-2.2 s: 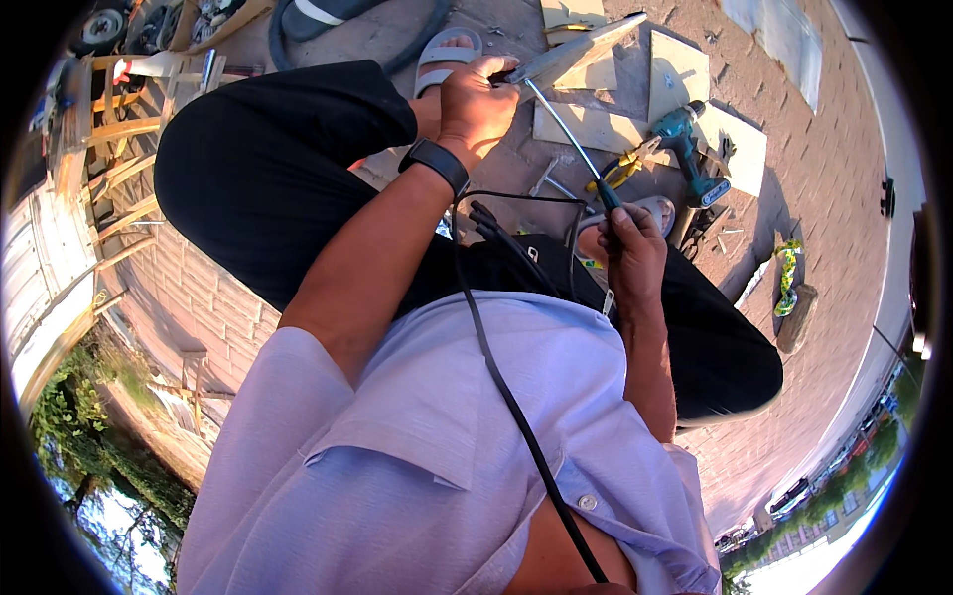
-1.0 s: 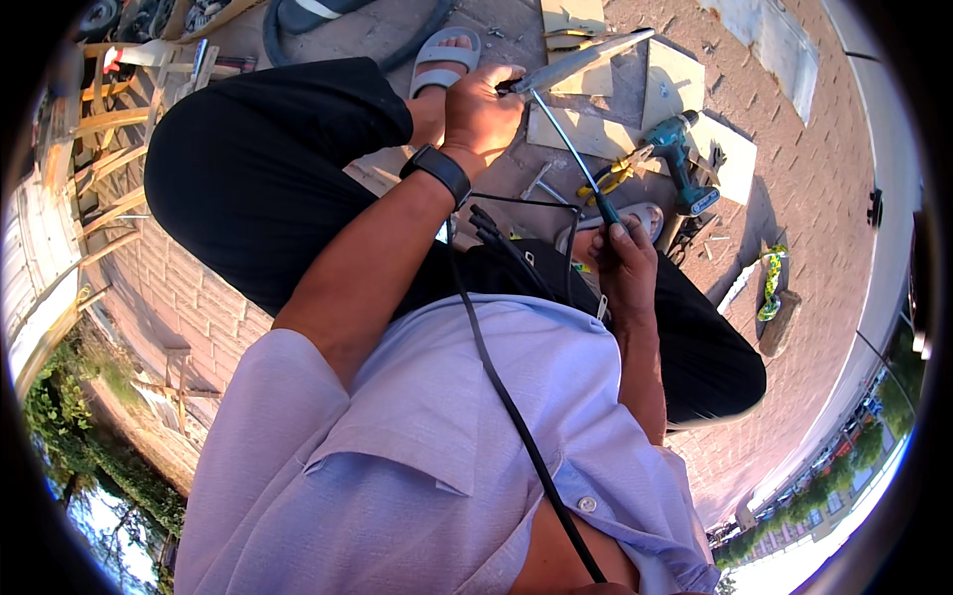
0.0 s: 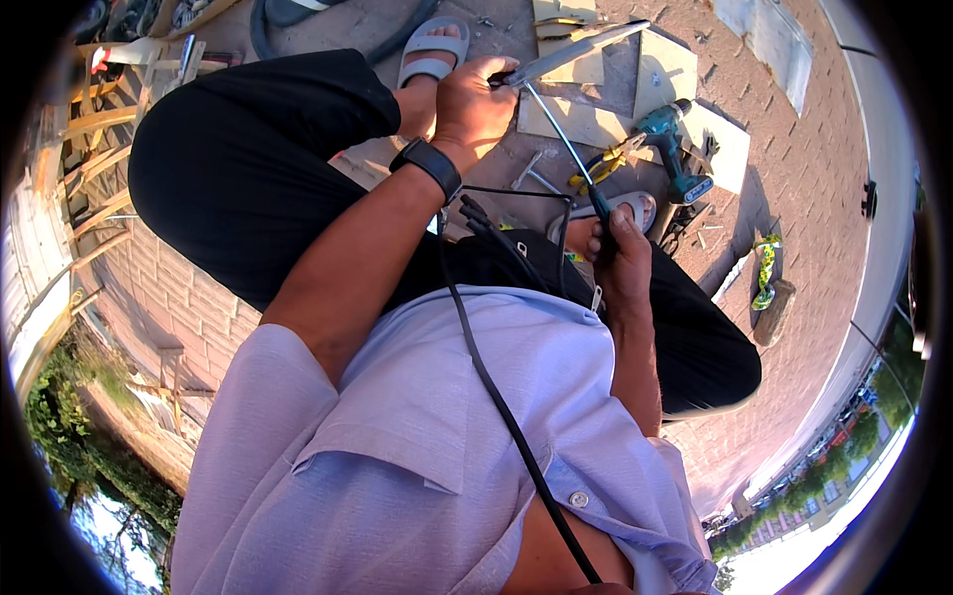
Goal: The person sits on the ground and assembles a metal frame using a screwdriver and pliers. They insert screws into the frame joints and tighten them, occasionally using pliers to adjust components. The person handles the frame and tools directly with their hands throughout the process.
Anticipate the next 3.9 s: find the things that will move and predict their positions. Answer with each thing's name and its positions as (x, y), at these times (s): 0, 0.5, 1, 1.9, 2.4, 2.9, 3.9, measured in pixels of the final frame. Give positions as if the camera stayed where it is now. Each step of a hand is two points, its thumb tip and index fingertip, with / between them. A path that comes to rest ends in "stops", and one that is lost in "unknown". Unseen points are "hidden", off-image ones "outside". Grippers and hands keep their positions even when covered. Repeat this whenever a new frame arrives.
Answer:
beige panel with metal frame: (572, 52) (570, 50) (572, 49) (567, 44) (557, 47) (544, 53) (540, 57)
left hand: (511, 87)/(512, 64) (509, 85)/(512, 64) (509, 81)/(510, 60) (506, 73)/(503, 49) stops
right hand: (620, 212)/(603, 220) (619, 219)/(604, 223) (622, 212)/(605, 212) (600, 211)/(606, 199) (610, 211)/(593, 208) (618, 201)/(605, 201) (613, 200)/(597, 202)

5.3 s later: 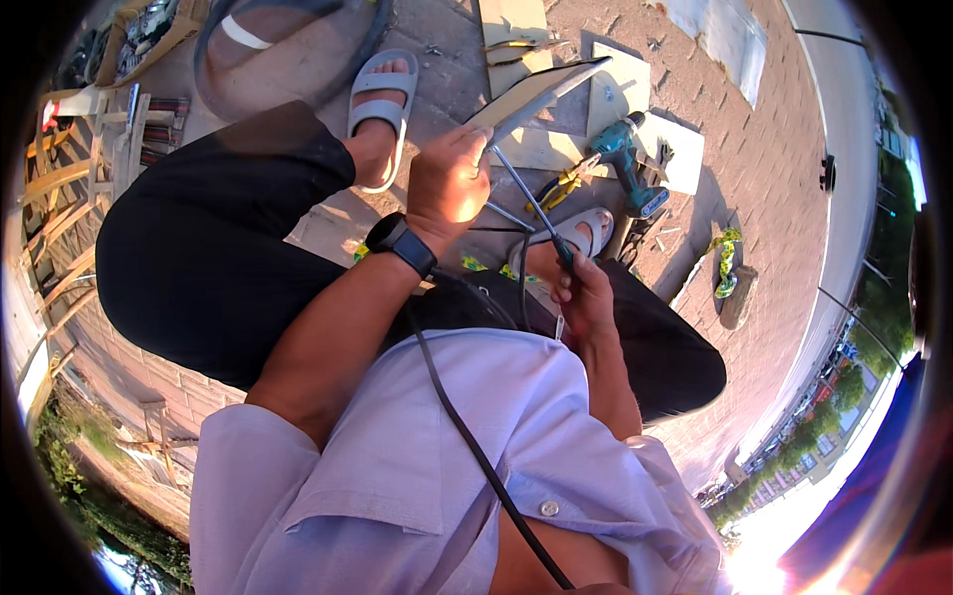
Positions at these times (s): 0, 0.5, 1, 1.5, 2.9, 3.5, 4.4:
long screwdriver with dark green handle: (546, 223) (537, 220) (526, 213) (531, 206) (542, 211) stops
beige panel with metal frame: (533, 97) (530, 90) (524, 95) (503, 104) (521, 101) (522, 102) (511, 106)
left hand: (480, 154)/(489, 128) (471, 141)/(480, 115) (469, 133)/(471, 110) (464, 131)/(466, 107) (478, 142)/(476, 119) (474, 141)/(479, 122) (473, 136)/(475, 117)
right hand: (578, 257)/(564, 255) (572, 248)/(555, 254) (558, 248)/(547, 247) (569, 242)/(555, 242) (559, 247)/(568, 234) (557, 246)/(561, 236) (552, 238)/(551, 226)

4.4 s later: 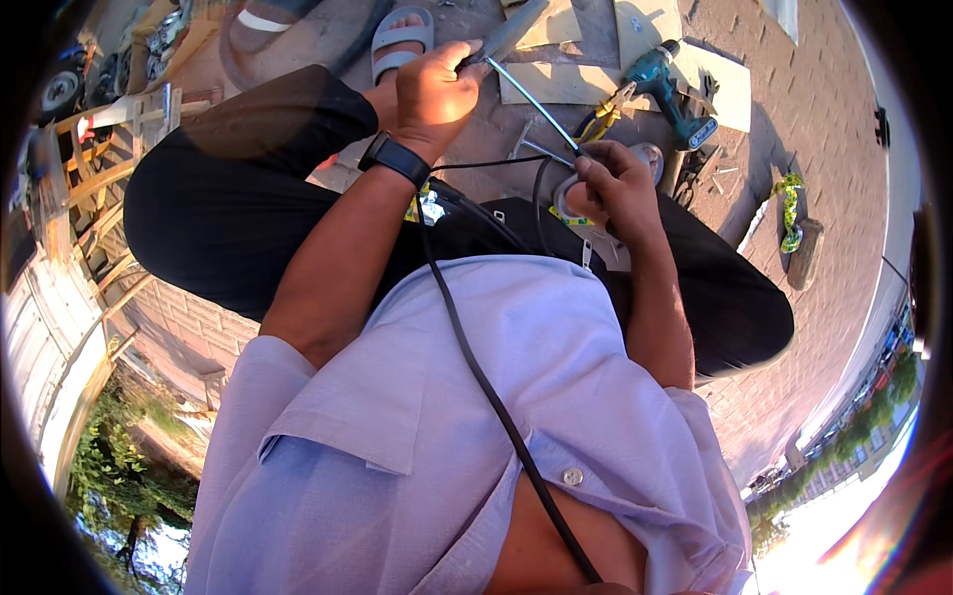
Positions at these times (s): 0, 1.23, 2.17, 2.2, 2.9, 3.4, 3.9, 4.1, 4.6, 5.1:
long screwdriver with dark green handle: (566, 138) (609, 156) (635, 54) (637, 55) (639, 71) (610, 72) (577, 68) (562, 63) (523, 42) (522, 23)
beige panel with metal frame: (512, 30) (533, 33) (551, 63) (553, 64) (558, 73) (553, 64) (540, 60) (522, 50) (517, 32) (503, 14)
left hand: (479, 64)/(478, 46) (504, 83)/(494, 51) (518, 137)/(506, 109) (513, 138)/(502, 110) (492, 115)/(482, 104) (535, 80)/(526, 56) (554, 68)/(551, 29) (563, 71)/(551, 18) (528, 27)/(526, 16) outside
right hand: (584, 162)/(584, 152) (612, 188)/(609, 195) (599, 61)/(606, 75) (600, 63)/(606, 76) (602, 82)/(603, 86) (573, 87)/(575, 90) (542, 96)/(552, 85) (533, 95)/(545, 78) (508, 104)/(506, 51) (504, 71)/(504, 19)

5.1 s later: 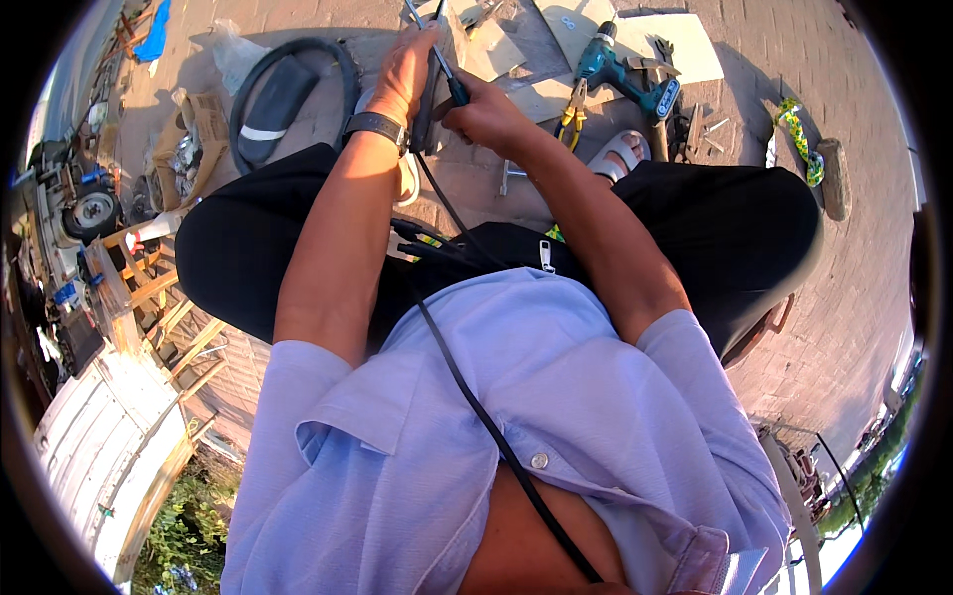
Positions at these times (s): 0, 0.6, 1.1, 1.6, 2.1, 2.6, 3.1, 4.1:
long screwdriver with dark green handle: (448, 73) (443, 89) (491, 100) (623, 75) (665, 79) (669, 88) (668, 64) (666, 64)
beige panel with metal frame: (430, 71) (441, 63) (424, 75) (409, 55) (477, 66) (461, 77) (456, 72) (457, 86)
teal cordless drill: (618, 71) (618, 71) (618, 71) (618, 71) (618, 71) (618, 71) (618, 71) (617, 50)
left hand: (431, 29)/(436, 26) (447, 10)/(423, 1) (420, 11)/(404, 11) outside (528, 93)/(528, 85) (518, 131)/(526, 100) (516, 134)/(523, 102) (441, 53)/(416, 44)
right hand: (448, 120)/(436, 75) (459, 124)/(440, 85) (523, 131)/(503, 111) (622, 97)/(626, 87) (653, 97)/(665, 88) (654, 103)/(668, 98) (663, 84)/(677, 77) (621, 79)/(631, 57)

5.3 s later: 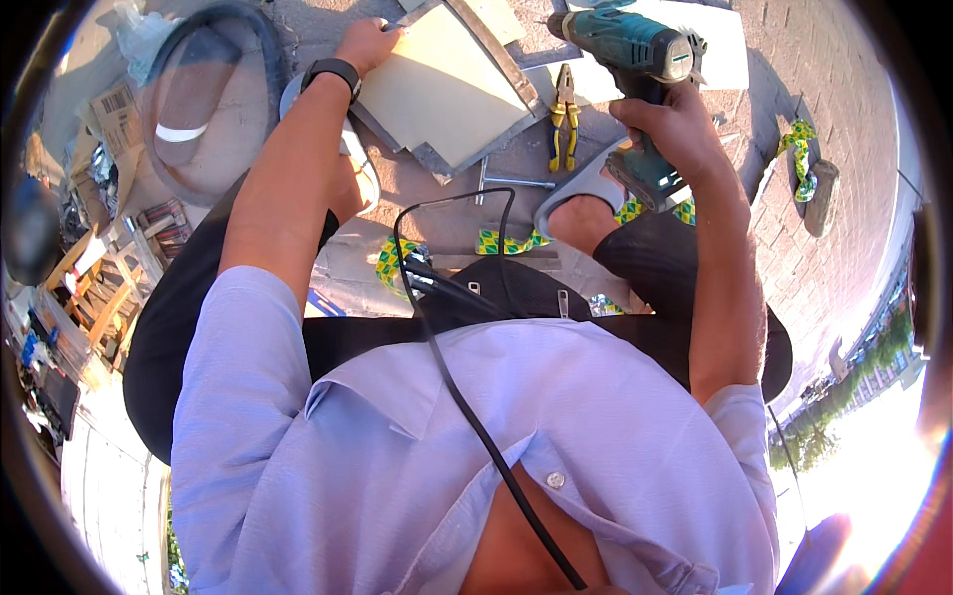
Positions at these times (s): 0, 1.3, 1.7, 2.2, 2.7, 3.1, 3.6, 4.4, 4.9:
teal cordless drill: (637, 71) (619, 171) (609, 163) (596, 163) (596, 158) (593, 150) stops
left hand: (406, 30)/(385, 23) (502, 130)/(529, 101) (506, 127)/(530, 101) (667, 190)/(646, 167) (659, 205)/(637, 181) (662, 191)/(637, 167) (664, 188)/(638, 163) (659, 188)/(636, 165) (658, 195)/(635, 173)
right hand: (616, 106)/(623, 105) (597, 194)/(605, 175) (600, 185)/(605, 168) (595, 203)/(599, 170) (584, 221)/(600, 168) (584, 216)/(597, 164) (593, 210)/(601, 162) (592, 211)/(600, 170) (587, 212)/(597, 184)

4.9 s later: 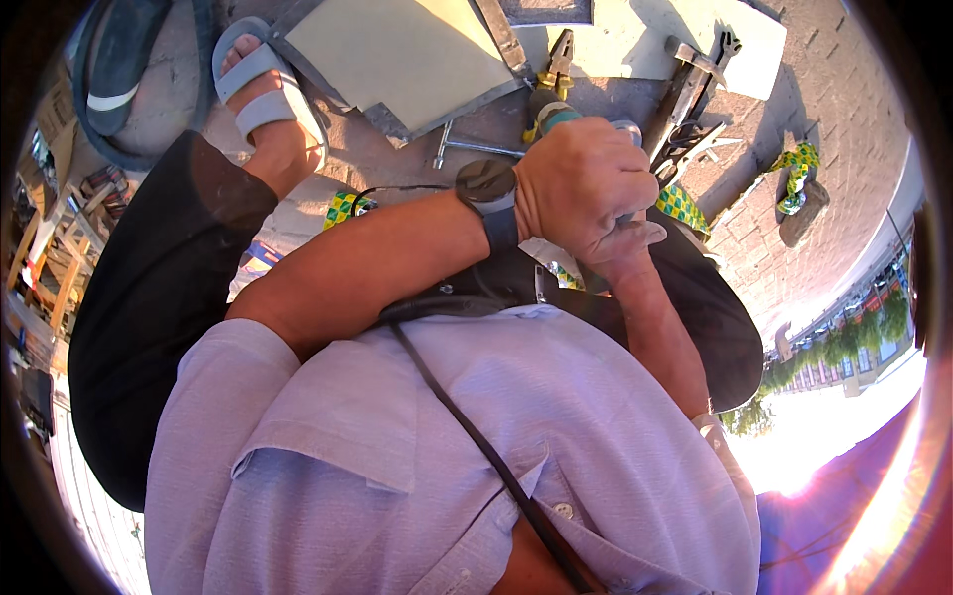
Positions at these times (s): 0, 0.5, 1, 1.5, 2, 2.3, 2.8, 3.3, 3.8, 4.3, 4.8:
beige panel with metal frame: (399, 55) (399, 55) (399, 55) (399, 55) (399, 55) (399, 55) (399, 55) (399, 55) (399, 55) (461, 23) (452, 3)
teal cordless drill: (585, 153) (584, 154) (584, 153) (584, 153) (582, 152) (579, 150) (576, 150) (575, 147) (577, 160) (607, 189) (687, 114)
left hand: (645, 233)/(626, 202) (642, 240)/(624, 206) (645, 240)/(619, 208) (648, 240)/(619, 208) (644, 239)/(617, 210) (639, 234)/(615, 201) (633, 224)/(617, 194) (632, 215)/(614, 189) (586, 91)/(571, 49) (498, 77)/(510, 31) outside
right hand: (559, 209)/(577, 177) (558, 216)/(575, 182) (559, 211)/(575, 184) (562, 211)/(576, 188) (561, 208)/(575, 183) (554, 207)/(568, 175) (555, 205)/(570, 171) (557, 198)/(568, 167) (549, 191)/(568, 174) (574, 213)/(593, 193) (671, 137)/(696, 122)

